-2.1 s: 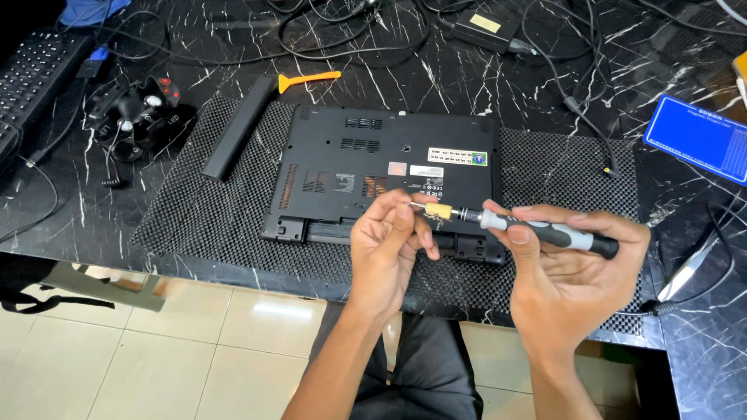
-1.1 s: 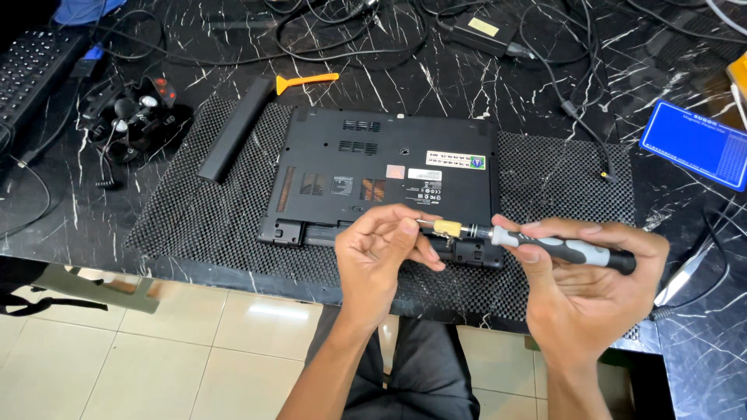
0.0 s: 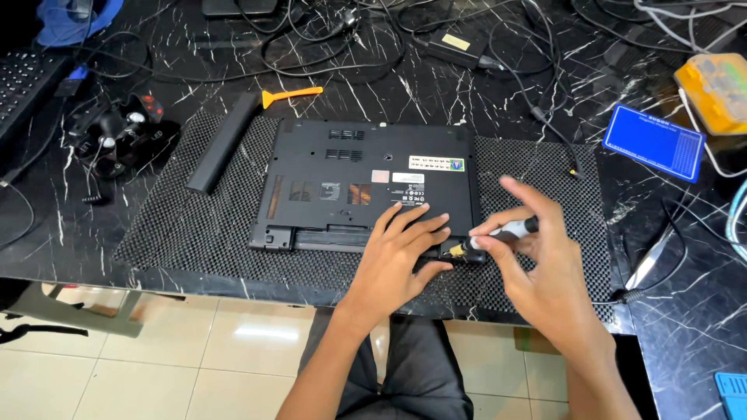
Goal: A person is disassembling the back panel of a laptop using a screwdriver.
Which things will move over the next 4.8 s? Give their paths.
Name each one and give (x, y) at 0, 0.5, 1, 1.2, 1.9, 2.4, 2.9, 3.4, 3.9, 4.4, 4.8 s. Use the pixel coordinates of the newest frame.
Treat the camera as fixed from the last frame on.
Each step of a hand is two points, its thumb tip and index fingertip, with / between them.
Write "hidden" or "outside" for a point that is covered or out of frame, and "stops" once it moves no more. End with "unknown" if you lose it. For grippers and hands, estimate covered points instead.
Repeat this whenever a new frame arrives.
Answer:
grey and black precision screwdriver: (495, 236) (456, 224) (460, 224) (468, 218) (467, 224) (462, 230) (460, 231) (460, 228) (466, 228) stops
right hand: (484, 239)/(513, 177) (453, 241)/(451, 240) (448, 246)/(442, 222) (441, 233)/(470, 209) (438, 234)/(480, 215) (434, 235)/(479, 225) (425, 236)/(472, 221) (436, 229)/(472, 216) (440, 232)/(477, 223) (434, 235)/(474, 221) (443, 244)/(459, 227)

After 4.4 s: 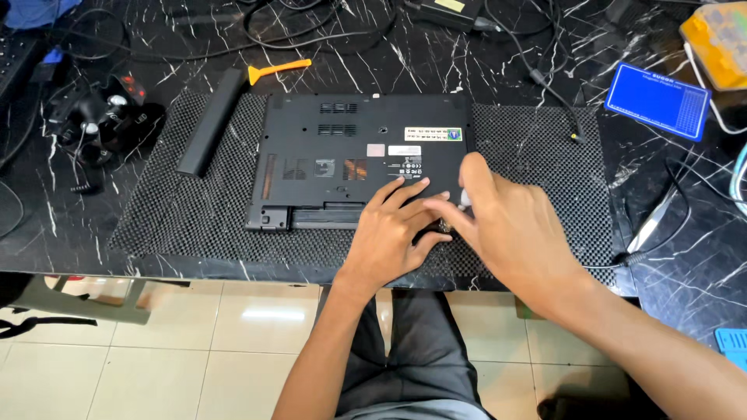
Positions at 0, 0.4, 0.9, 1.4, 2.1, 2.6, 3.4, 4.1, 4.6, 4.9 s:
grey and black precision screwdriver: (463, 199) (463, 197) (457, 204) (461, 198) (542, 222) (607, 249) (583, 244) (571, 242) (596, 226) (563, 201)
left hand: (450, 233)/(446, 213) (449, 232)/(447, 215) (450, 235)/(444, 213) (452, 236)/(446, 208) (490, 228)/(493, 229) (472, 194)/(481, 199) (488, 202)/(494, 208) (479, 200)/(486, 207) (478, 210)/(488, 199) (488, 250)/(482, 196)
right hand: (432, 209)/(472, 193) (441, 218)/(457, 200) (441, 209)/(468, 201) (441, 214)/(470, 195) (529, 232)/(551, 209) (590, 246)/(645, 259) (577, 244)/(632, 265) (565, 244)/(613, 264) (588, 222)/(652, 216) (553, 203)/(593, 158)

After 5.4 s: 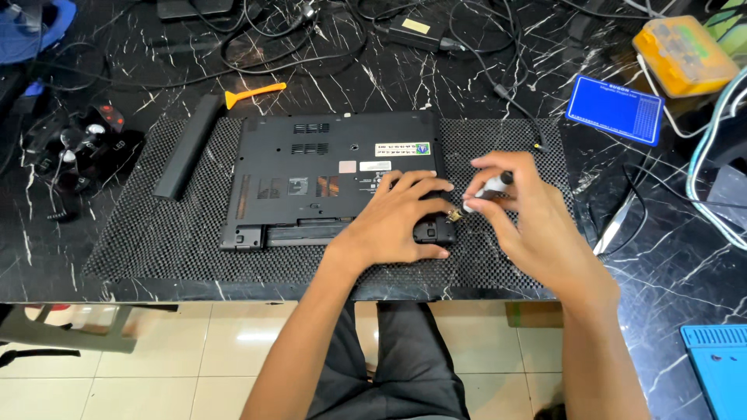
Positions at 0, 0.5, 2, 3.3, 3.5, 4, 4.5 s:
grey and black precision screwdriver: (481, 196) (455, 198) (467, 191) (462, 188) (470, 192) (486, 179) (448, 148)
left hand: (449, 254)/(454, 210) (445, 263)/(464, 214) (446, 264)/(449, 222) (446, 263)/(456, 225) (448, 265)/(454, 223) (450, 256)/(463, 201) (381, 180)/(386, 170)
right hand: (475, 200)/(479, 165) (456, 199)/(462, 194) (438, 185)/(481, 173) (448, 204)/(462, 194) (458, 193)/(479, 174) (465, 197)/(478, 157) (435, 157)/(469, 109)

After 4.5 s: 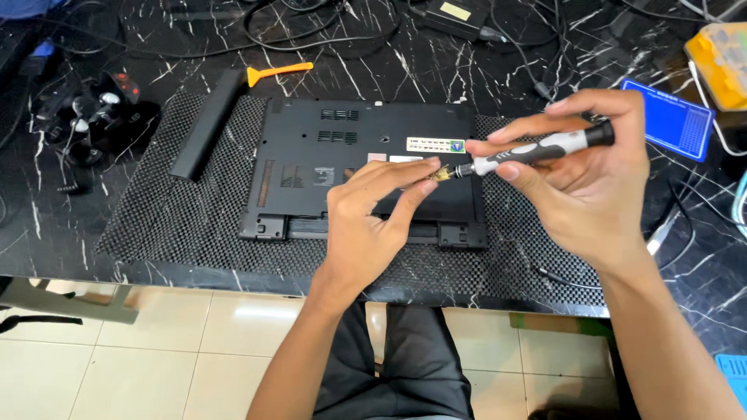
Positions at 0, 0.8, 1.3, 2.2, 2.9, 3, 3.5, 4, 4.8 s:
grey and black precision screwdriver: (519, 155) (423, 177) (432, 188) (432, 198) (436, 223) (437, 226) (468, 259) (496, 254) (413, 142)
left hand: (432, 182)/(439, 171) (349, 186)/(368, 183) (324, 169)/(330, 169) (349, 182)/(353, 180) (333, 197)/(342, 193) (332, 206)/(340, 201) (342, 266)/(344, 257) (367, 276)/(355, 235) (401, 194)/(378, 168)
right hand: (501, 163)/(554, 114) (410, 182)/(441, 144) (420, 190)/(468, 172) (428, 201)/(475, 202) (428, 215)/(487, 223) (430, 221)/(492, 224) (469, 257)/(530, 254) (506, 263)/(559, 244) (406, 149)/(408, 92)

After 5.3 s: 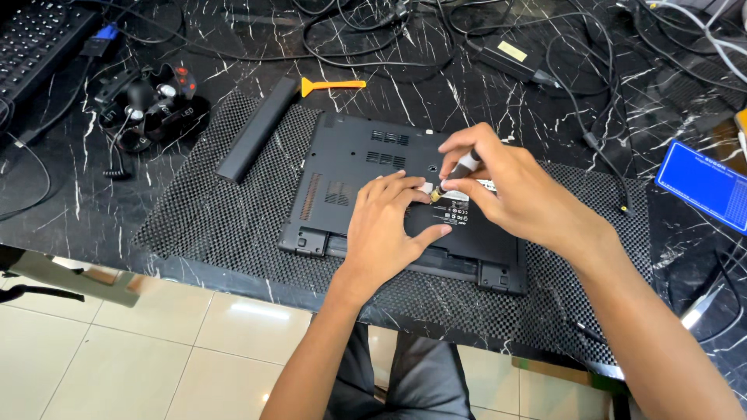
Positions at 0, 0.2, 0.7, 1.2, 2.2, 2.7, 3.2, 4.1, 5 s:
right hand: (451, 184)/(445, 150) (444, 185)/(445, 169) (447, 189)/(445, 175) (447, 184)/(451, 180) (427, 175)/(457, 149) (427, 181)/(442, 156) (436, 186)/(440, 164) (424, 181)/(439, 156) (420, 178)/(464, 149)

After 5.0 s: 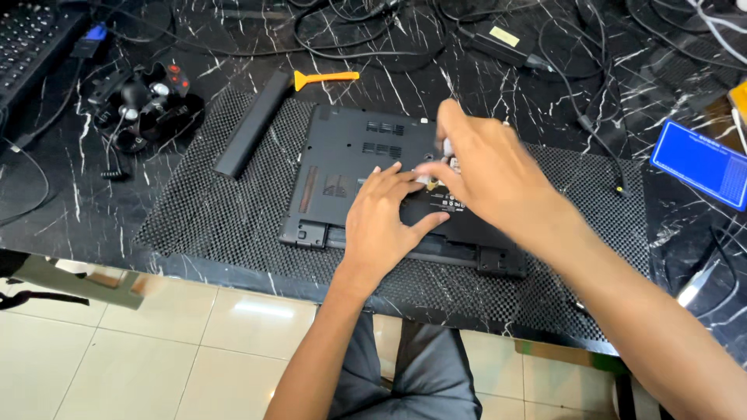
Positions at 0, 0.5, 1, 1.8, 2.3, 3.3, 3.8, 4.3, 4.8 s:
grey and black precision screwdriver: (447, 152) (436, 155) (503, 177) (534, 216) (557, 237) (554, 244) (548, 242) (519, 122) (464, 117)
left hand: (447, 214)/(420, 184) (446, 214)/(418, 185) (436, 202)/(434, 186) (459, 220)/(467, 214) (436, 207)/(419, 216) (441, 228)/(421, 222) (452, 239)/(430, 233) (422, 198)/(412, 137) (437, 209)/(427, 137)
right hand: (416, 164)/(459, 133) (432, 165)/(440, 142) (481, 183)/(519, 155) (519, 215)/(559, 202) (547, 235)/(600, 234) (551, 240)/(607, 250) (554, 239)/(601, 245) (504, 124)/(542, 87) (451, 121)/(462, 89)

